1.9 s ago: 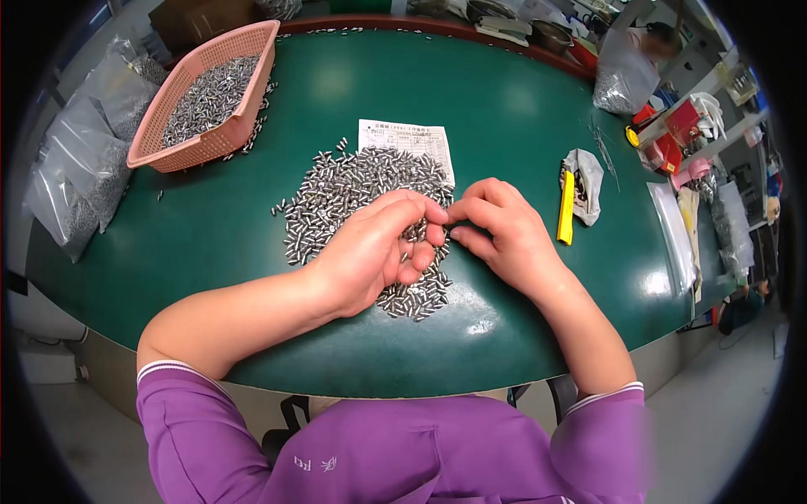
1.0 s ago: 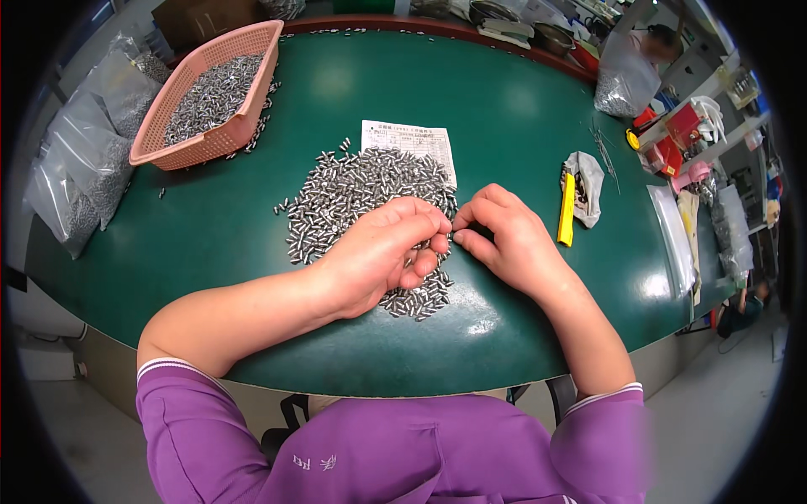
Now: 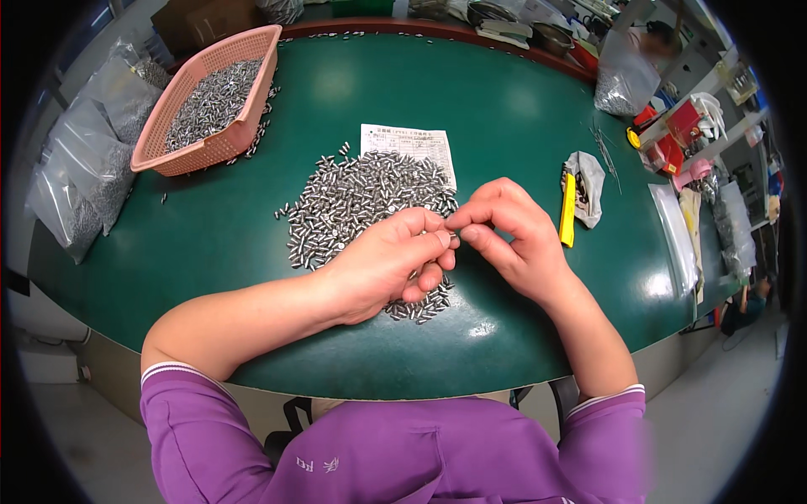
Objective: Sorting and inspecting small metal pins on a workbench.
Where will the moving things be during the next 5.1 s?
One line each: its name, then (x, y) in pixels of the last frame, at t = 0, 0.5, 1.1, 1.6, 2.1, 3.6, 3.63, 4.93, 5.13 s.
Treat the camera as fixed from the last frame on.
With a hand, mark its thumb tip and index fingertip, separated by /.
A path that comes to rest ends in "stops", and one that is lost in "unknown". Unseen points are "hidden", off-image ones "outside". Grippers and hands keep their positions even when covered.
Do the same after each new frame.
left hand: (449, 233)/(453, 243) (431, 214)/(449, 230) (452, 235)/(451, 240) (432, 217)/(447, 231) (449, 234)/(448, 228) (427, 214)/(444, 227) (427, 214)/(444, 227) (431, 214)/(449, 234) (418, 200)/(446, 231)
right hand: (464, 233)/(458, 221) (470, 229)/(467, 218) (460, 238)/(452, 229) (474, 216)/(477, 208) (458, 235)/(456, 224) (475, 217)/(471, 208) (476, 218)/(471, 208) (472, 213)/(468, 198) (476, 211)/(473, 196)

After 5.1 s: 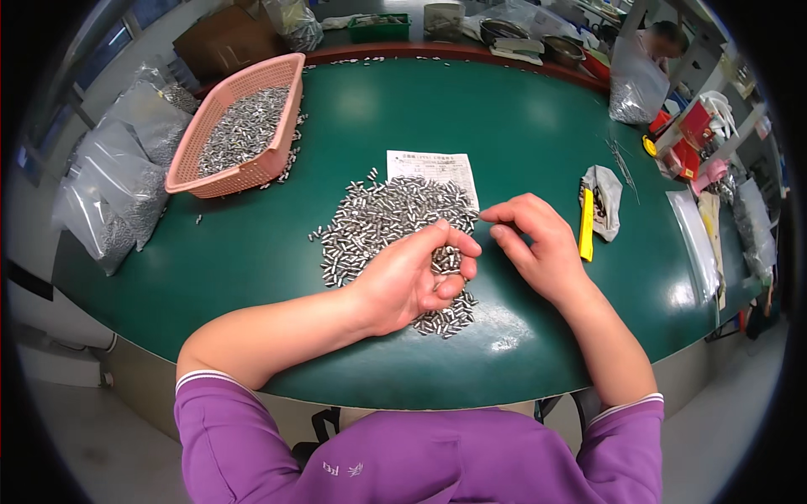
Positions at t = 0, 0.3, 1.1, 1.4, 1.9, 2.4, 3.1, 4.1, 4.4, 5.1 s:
handful of small metal pins: (445, 261) (421, 227) hidden hidden hidden hidden hidden hidden hidden hidden
left hand: (442, 223)/(469, 251) (397, 179)/(437, 204) (259, 83)/(257, 78) (330, 158)/(327, 138) (313, 166)/(312, 151) (314, 166)/(313, 152) (330, 170)/(328, 158) (345, 174)/(344, 161) (354, 181)/(354, 165) (403, 231)/(412, 228)
right hand: (496, 231)/(493, 217) (489, 227)/(485, 212) (501, 218)/(496, 208) (491, 247)/(480, 238) (502, 236)/(504, 229) (521, 212)/(497, 202) (553, 203)/(534, 179) (543, 192)/(538, 166) (491, 239)/(489, 228) (440, 231)/(439, 218)

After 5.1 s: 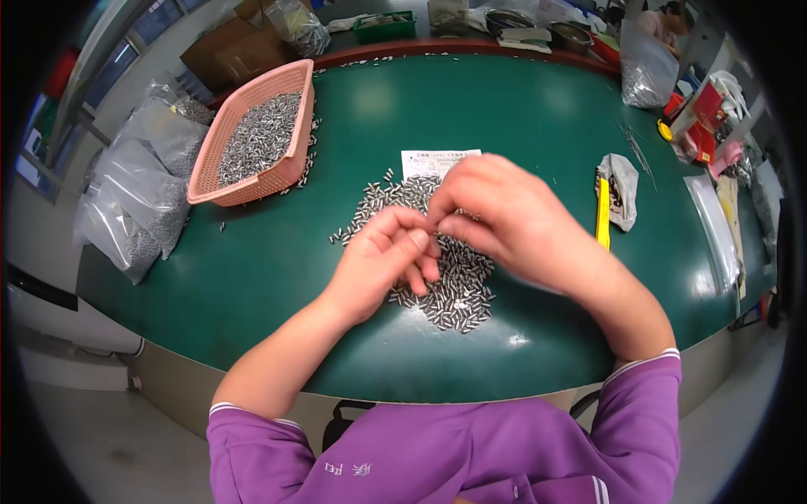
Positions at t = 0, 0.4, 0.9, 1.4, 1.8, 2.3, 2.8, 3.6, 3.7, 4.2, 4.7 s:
left hand: (420, 230)/(428, 226) (428, 240)/(434, 242) (404, 221)/(425, 241) (414, 231)/(424, 233) (418, 244)/(434, 233) (435, 250)/(438, 238) (410, 217)/(426, 234) (428, 237)/(440, 243) (429, 238)/(439, 244) (414, 219)/(431, 228) (418, 218)/(430, 223)
right hand: (453, 228)/(452, 216) (456, 233)/(448, 220) (479, 247)/(472, 230) (475, 245)/(470, 234) (474, 248)/(470, 234) (446, 253)/(443, 244) (469, 244)/(459, 228) (449, 242)/(442, 229) (449, 247)/(437, 232) (464, 240)/(456, 226) (469, 238)/(461, 229)

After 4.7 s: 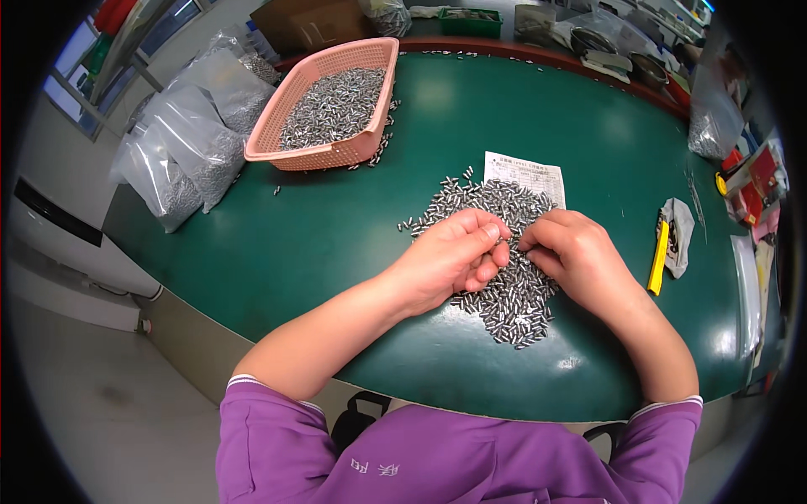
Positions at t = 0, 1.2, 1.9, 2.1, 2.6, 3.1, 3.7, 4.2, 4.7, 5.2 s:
handful of small metal pins: (497, 243) (496, 268) hidden hidden hidden (526, 293) (521, 304) (521, 288) (532, 294) (519, 290)
left hand: (497, 225)/(507, 233) (495, 250)/(516, 252) (531, 278)/(547, 282) (532, 288)/(545, 289) (540, 305)/(546, 305) (526, 280)/(543, 292) (527, 286)/(550, 291) (530, 289)/(544, 289) (533, 291)/(540, 299) (531, 291)/(538, 295)
right hand: (539, 256)/(534, 245) (563, 286)/(561, 271) (559, 299)/(565, 293) (561, 298)/(566, 290) (550, 310)/(555, 300) (583, 271)/(587, 261) (569, 292)/(572, 286) (562, 293)/(566, 286) (569, 285)/(572, 274) (560, 292)/(563, 282)

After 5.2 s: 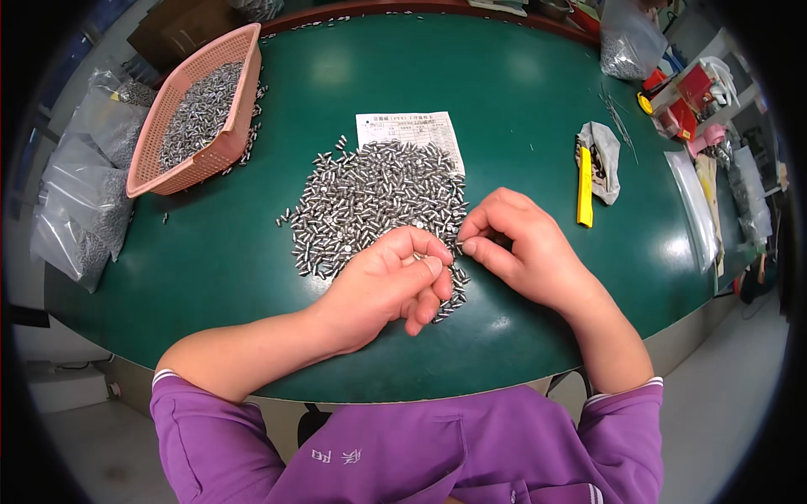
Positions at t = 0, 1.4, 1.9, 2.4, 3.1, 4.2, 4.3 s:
handful of small metal pins: (420, 258) hidden (422, 263) (420, 262) (425, 279) stops

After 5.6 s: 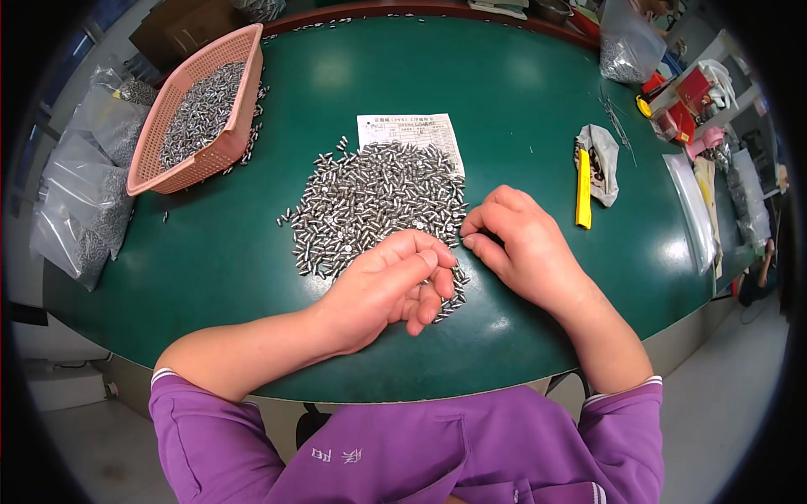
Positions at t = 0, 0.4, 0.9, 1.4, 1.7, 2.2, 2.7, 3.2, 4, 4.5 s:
handful of small metal pins: (425, 280) (420, 263) (425, 278) (426, 280) (420, 263) (426, 280) (416, 260) (429, 264) (423, 263) (420, 262)
left hand: (430, 251)/(450, 259) (440, 265)/(446, 263) (427, 250)/(449, 263) (432, 253)/(448, 266) (438, 261)/(449, 265) (431, 253)/(449, 265) (436, 262)/(446, 261) (435, 254)/(445, 258) unknown
right hand: (475, 240)/(476, 230) (464, 255)/(460, 242) (472, 241)/(468, 229) (478, 242)/(478, 231) (466, 255)/(466, 243) (474, 245)/(471, 235) (474, 253)/(474, 242) (472, 246)/(471, 233) (472, 256)/(467, 243) (461, 257)/(457, 249)

